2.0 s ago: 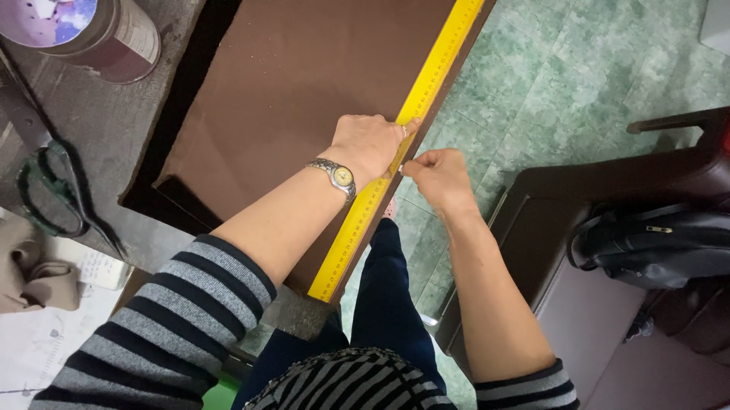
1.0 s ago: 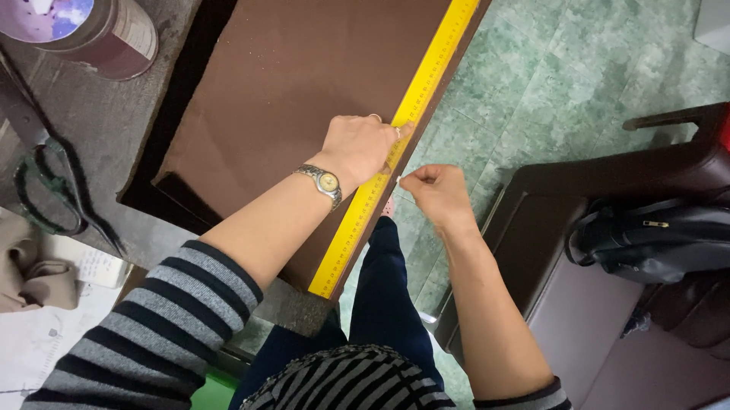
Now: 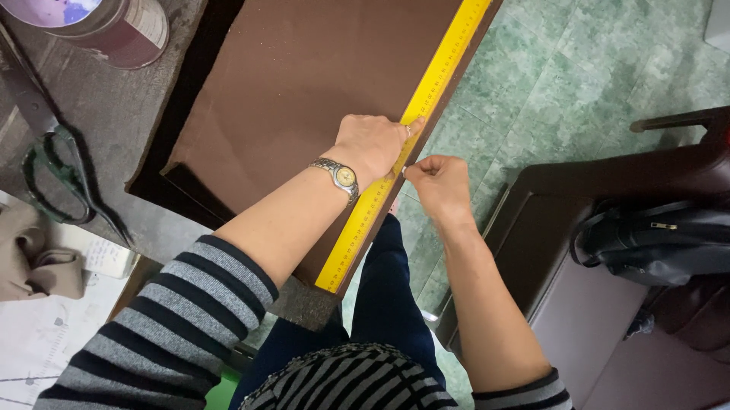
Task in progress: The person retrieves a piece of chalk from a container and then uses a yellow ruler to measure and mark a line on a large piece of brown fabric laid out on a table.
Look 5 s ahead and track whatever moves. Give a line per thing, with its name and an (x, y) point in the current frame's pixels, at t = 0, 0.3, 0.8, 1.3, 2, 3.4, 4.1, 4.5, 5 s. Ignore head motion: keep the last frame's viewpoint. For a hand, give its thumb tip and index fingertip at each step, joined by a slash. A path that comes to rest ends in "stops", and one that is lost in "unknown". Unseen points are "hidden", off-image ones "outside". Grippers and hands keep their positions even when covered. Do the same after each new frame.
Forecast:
small white chalk piece: (404, 170) (413, 151) (403, 170) (399, 178) (391, 197) (396, 193) (388, 211) (388, 210) (403, 183)
left hand: (388, 171)/(414, 128) (391, 174)/(411, 134) (390, 171)/(412, 132) (390, 170)/(414, 129) (396, 168)/(410, 134) (387, 193)/(400, 151) (389, 193)/(396, 164) (386, 199)/(400, 161) (384, 196)/(404, 152)
right hand: (412, 173)/(406, 176) (421, 155)/(415, 158) (408, 173)/(409, 175) (403, 179)/(403, 183) (394, 197)/(396, 202) (402, 192)/(400, 195) (396, 215)/(392, 217) (394, 212)/(391, 216) (408, 186)/(405, 188)

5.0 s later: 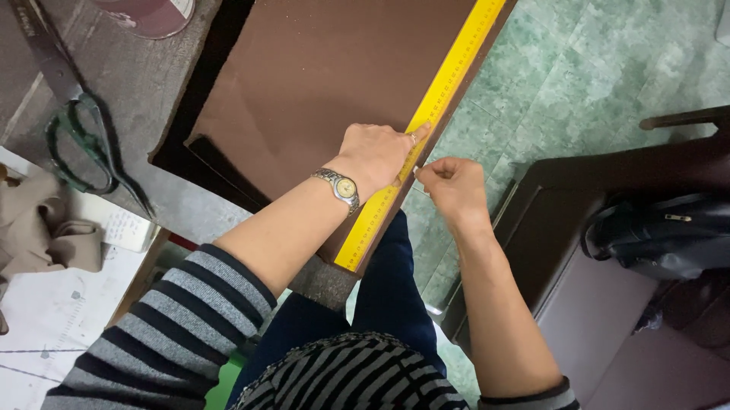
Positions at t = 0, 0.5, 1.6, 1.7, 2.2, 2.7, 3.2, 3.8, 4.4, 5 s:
small white chalk piece: (416, 170) (404, 191) (400, 199) (400, 199) (398, 202) (398, 203) (396, 205) (390, 218) (387, 222) (383, 230)
left hand: (398, 182)/(419, 138) (401, 180)/(414, 144) (391, 192)/(420, 138) (390, 193)/(420, 139) (390, 194)/(421, 137) (391, 194)/(420, 136) (390, 194)/(421, 137) (388, 194)/(419, 138) (390, 208)/(400, 170) (388, 221)/(403, 170)
right hand: (422, 173)/(418, 176) (411, 192)/(408, 193) (409, 199)/(402, 201) (407, 200)/(402, 201) (405, 205)/(399, 204) (406, 209)/(397, 209) (408, 210)/(398, 213) (400, 221)/(392, 222) (395, 225)/(389, 227) (391, 234)/(385, 235)

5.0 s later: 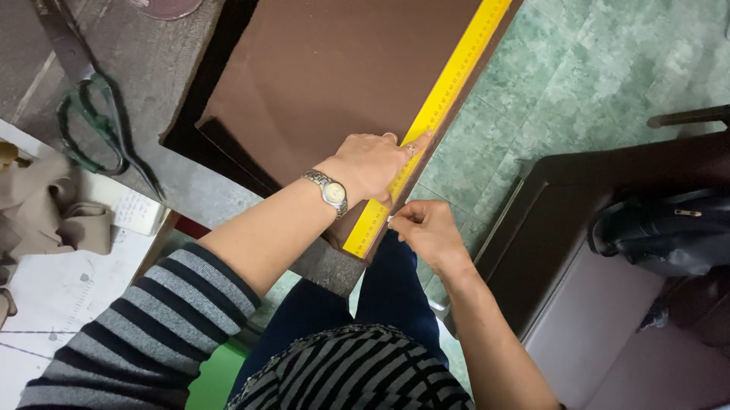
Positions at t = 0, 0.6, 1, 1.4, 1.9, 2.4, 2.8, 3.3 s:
small white chalk piece: (389, 219) (384, 227) (380, 234) (382, 233) (380, 235) (374, 244) (377, 240) (367, 259)
left hand: (395, 209)/(411, 158) (389, 203)/(424, 140) (389, 203)/(419, 145) (385, 214)/(399, 180) (383, 203)/(397, 183) (383, 201)/(400, 178) (382, 200)/(408, 169) (382, 205)/(415, 156)
right hand: (397, 222)/(391, 224) (391, 229)/(386, 231) (386, 237)/(382, 239) (388, 236)/(383, 236) (387, 237)/(381, 237) (381, 245)/(375, 246) (384, 244)/(377, 245) (372, 262)/(369, 269)

